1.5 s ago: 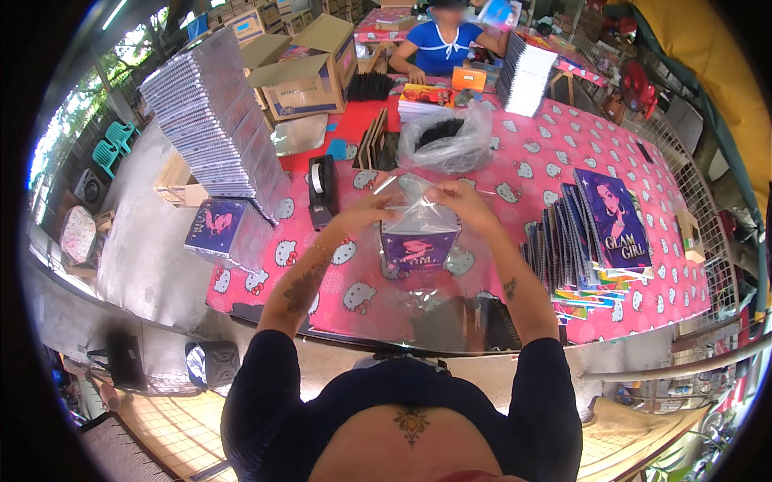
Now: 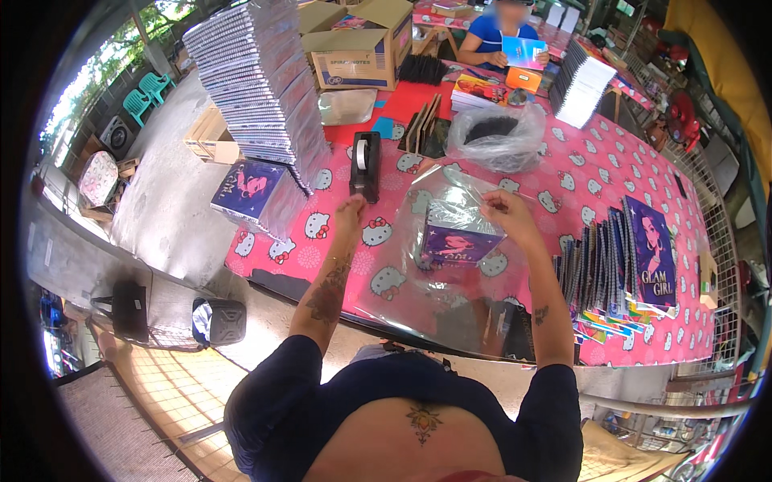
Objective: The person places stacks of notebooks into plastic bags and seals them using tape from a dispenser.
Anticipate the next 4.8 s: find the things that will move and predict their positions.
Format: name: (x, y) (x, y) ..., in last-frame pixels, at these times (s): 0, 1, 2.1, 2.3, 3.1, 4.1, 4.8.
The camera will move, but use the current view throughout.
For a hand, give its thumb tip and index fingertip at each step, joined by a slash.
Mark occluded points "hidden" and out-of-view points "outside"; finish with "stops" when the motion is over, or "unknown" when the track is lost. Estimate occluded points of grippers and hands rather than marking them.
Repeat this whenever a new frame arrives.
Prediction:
stack of purple Glam Girl notebooks: (460, 239) (483, 242) (420, 238) (417, 236) (457, 241) (463, 265) (454, 251)
clear plastic wrapping bag: (460, 219) (475, 230) (449, 223) (448, 220) (464, 222) stops
left hand: (357, 194)/(359, 194) (472, 239)/(480, 205) (360, 188)/(363, 188) (362, 183)/(361, 179) (466, 213)/(471, 211) (457, 214)/(466, 200) (454, 213)/(452, 193)
right hand: (483, 210)/(483, 201) (390, 276)/(380, 264) (438, 219)/(443, 197) (432, 220)/(437, 199) (477, 263)/(477, 231) (473, 219)/(481, 181) (477, 222)/(479, 207)

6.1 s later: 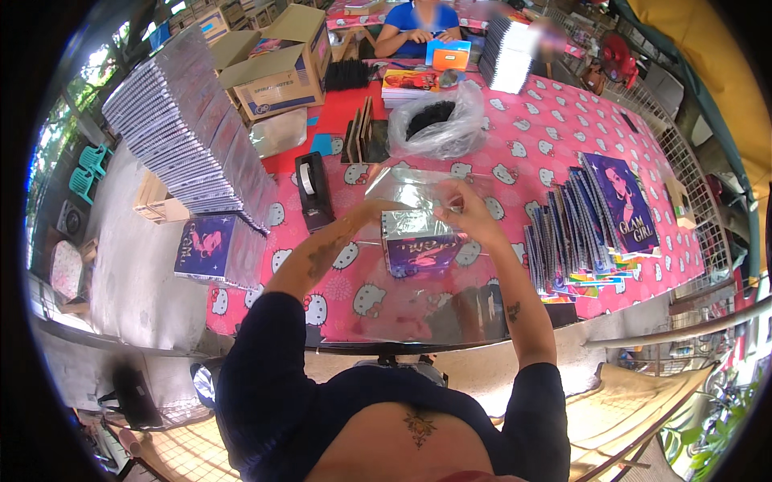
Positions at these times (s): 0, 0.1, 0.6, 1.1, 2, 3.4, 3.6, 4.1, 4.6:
stack of purple Glam Girl notebooks: (421, 243) (424, 242) (250, 246) (182, 226) (196, 233) stops
stack of purple Glam Girl notebooks: (620, 202) (620, 202) (620, 202) (620, 202) (654, 192) (281, 282) (279, 283) (392, 259) (423, 246)
clear plastic wrapping bag: (421, 225) (423, 225) (240, 244) (185, 230) hidden hidden hidden hidden hidden
left hand: (407, 209)/(411, 208) (395, 217)/(403, 211) (236, 273)/(216, 268) (194, 233)/(196, 247) (582, 217)/(601, 175) (273, 301)/(224, 270) (284, 304)/(250, 265) (368, 256)/(362, 251) (412, 237)/(393, 234)
right hand: (440, 213)/(445, 188) (454, 225)/(463, 196) (445, 259)/(443, 204) (658, 189)/(666, 173) (673, 179)/(656, 173) (289, 308)/(285, 261) (288, 304)/(284, 254) (427, 259)/(428, 251) (466, 248)/(472, 252)

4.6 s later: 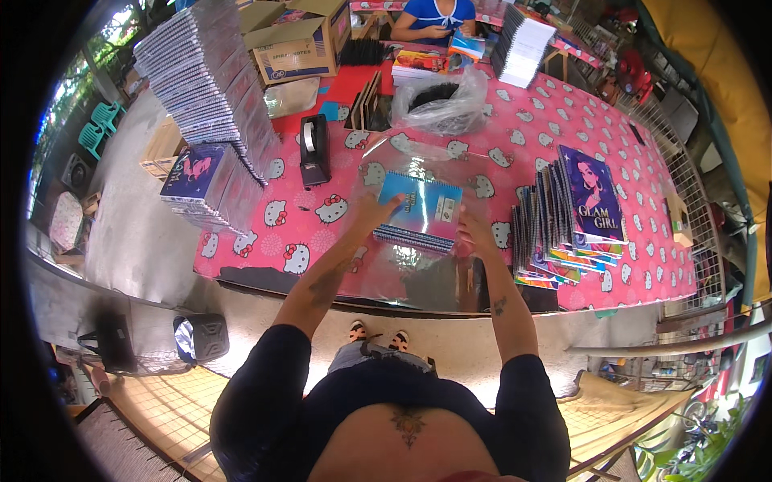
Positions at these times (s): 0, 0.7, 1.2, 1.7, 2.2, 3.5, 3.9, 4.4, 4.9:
stack of purple Glam Girl notebooks: (419, 212) (430, 206) (430, 206) (430, 206) (430, 206) (426, 208) (424, 206) (422, 206) (420, 196)
clear plastic wrapping bag: (420, 211) (426, 211) (433, 209) (433, 205) (432, 208) (426, 206) (426, 206) (422, 206) (421, 180)
left hand: (409, 201)/(392, 197) (389, 187)/(386, 186) (436, 163)/(438, 157) (435, 160)/(438, 153) (423, 197)/(430, 189) (324, 164)/(326, 166) (385, 189)/(383, 191) (421, 232)/(406, 223) (380, 191)/(386, 177)
right hand: (460, 221)/(465, 227) (427, 233)/(434, 216) (402, 245)/(412, 223) (406, 246)/(413, 222) (399, 242)/(413, 214) (434, 245)/(437, 222) (429, 243)/(434, 222) (423, 222)/(431, 208) (476, 147)/(461, 168)

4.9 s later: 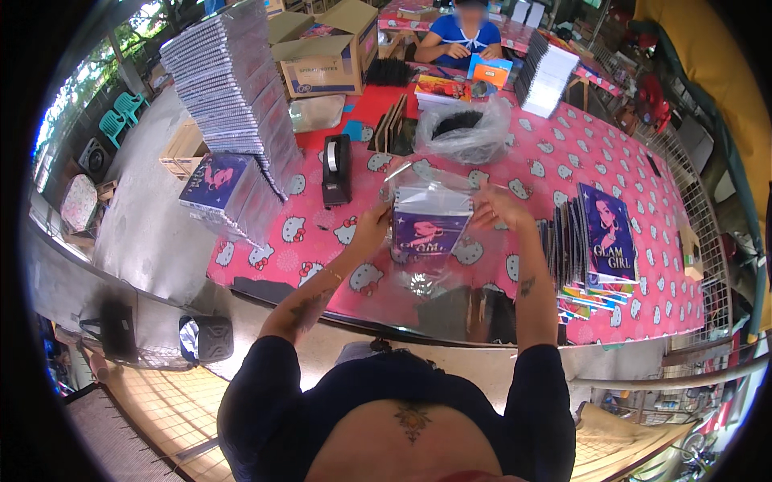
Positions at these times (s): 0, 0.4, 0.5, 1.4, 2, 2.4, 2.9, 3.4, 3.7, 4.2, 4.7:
clear plastic wrapping bag: (431, 210) (416, 202) (414, 200) (424, 206) (429, 201) (425, 218) (426, 211) (427, 213) (430, 213) (439, 219) (420, 219)
left hand: (390, 220)/(396, 206) (329, 185)/(333, 187) (330, 196)/(334, 200) (433, 195)/(441, 187) (422, 191)/(430, 168) (415, 225)/(424, 200) (354, 171)/(345, 169) (331, 189)/(326, 191) (431, 194)/(423, 190) (442, 226)/(440, 198) (389, 228)/(379, 198)
right hand: (486, 178)/(470, 198) (424, 220)/(424, 198) (412, 209)/(415, 186) (445, 243)/(437, 215) (444, 188)/(439, 170) (444, 228)/(446, 217) (446, 203)/(447, 195) (449, 202)/(449, 195) (448, 203)/(450, 195) (374, 266)/(360, 254) (444, 226)/(446, 207)

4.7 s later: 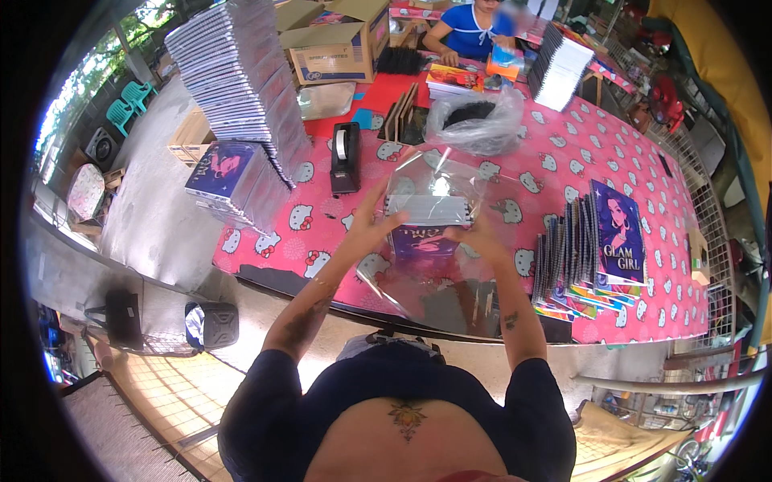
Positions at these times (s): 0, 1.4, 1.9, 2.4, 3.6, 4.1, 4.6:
left hand: (397, 218)/(387, 187) (378, 172)/(408, 146) (397, 180)/(405, 175) (432, 200)/(438, 196) (391, 165)/(398, 158) (409, 175)/(416, 151) (394, 181)/(395, 173)
right hand: (452, 217)/(455, 198) (406, 213)/(412, 186) (421, 234)/(424, 208) (443, 246)/(435, 220) (443, 192)/(447, 155) (445, 194)/(451, 174) (448, 196)/(456, 183)

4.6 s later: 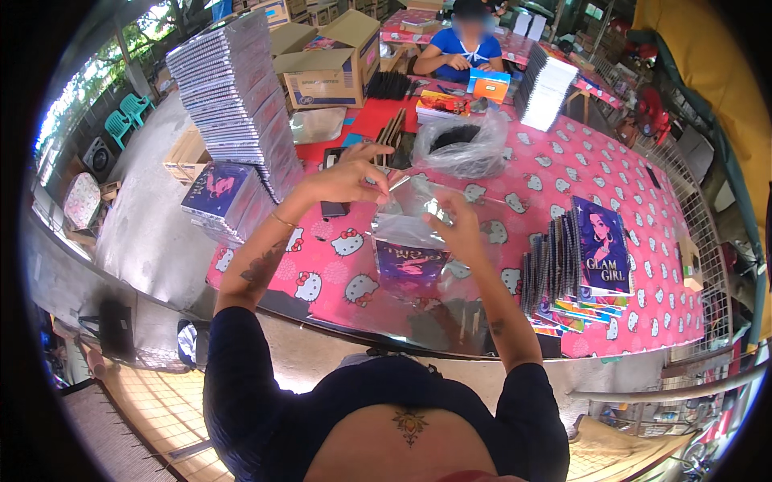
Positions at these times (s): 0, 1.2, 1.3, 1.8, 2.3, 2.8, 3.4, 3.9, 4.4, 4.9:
stack of purple Glam Girl notebooks: (410, 254) (412, 256) (413, 255) (407, 253) (412, 250) (410, 251) (411, 247) (408, 240) (202, 176) (221, 178)
clear plastic wrapping bag: (411, 223) (416, 229) (417, 227) (410, 237) (412, 231) (409, 233) (412, 231) (408, 227) (206, 177) (223, 183)
left hand: (382, 204)/(383, 196) (409, 230)/(421, 201) (408, 238)/(423, 207) (397, 251)/(406, 229) (419, 215)/(420, 214) (328, 191)/(331, 191) (413, 221)/(403, 215) (388, 263)/(377, 226) (191, 183)/(192, 198) (301, 131)/(293, 122)
right hand: (434, 218)/(442, 206) (434, 220)/(433, 186) (433, 226)/(431, 189) (427, 252)/(425, 234) (431, 226)/(432, 214) (430, 223)/(431, 215) (430, 226)/(430, 213) (424, 253)/(437, 225) (451, 245)/(452, 218) (642, 253)/(636, 258)

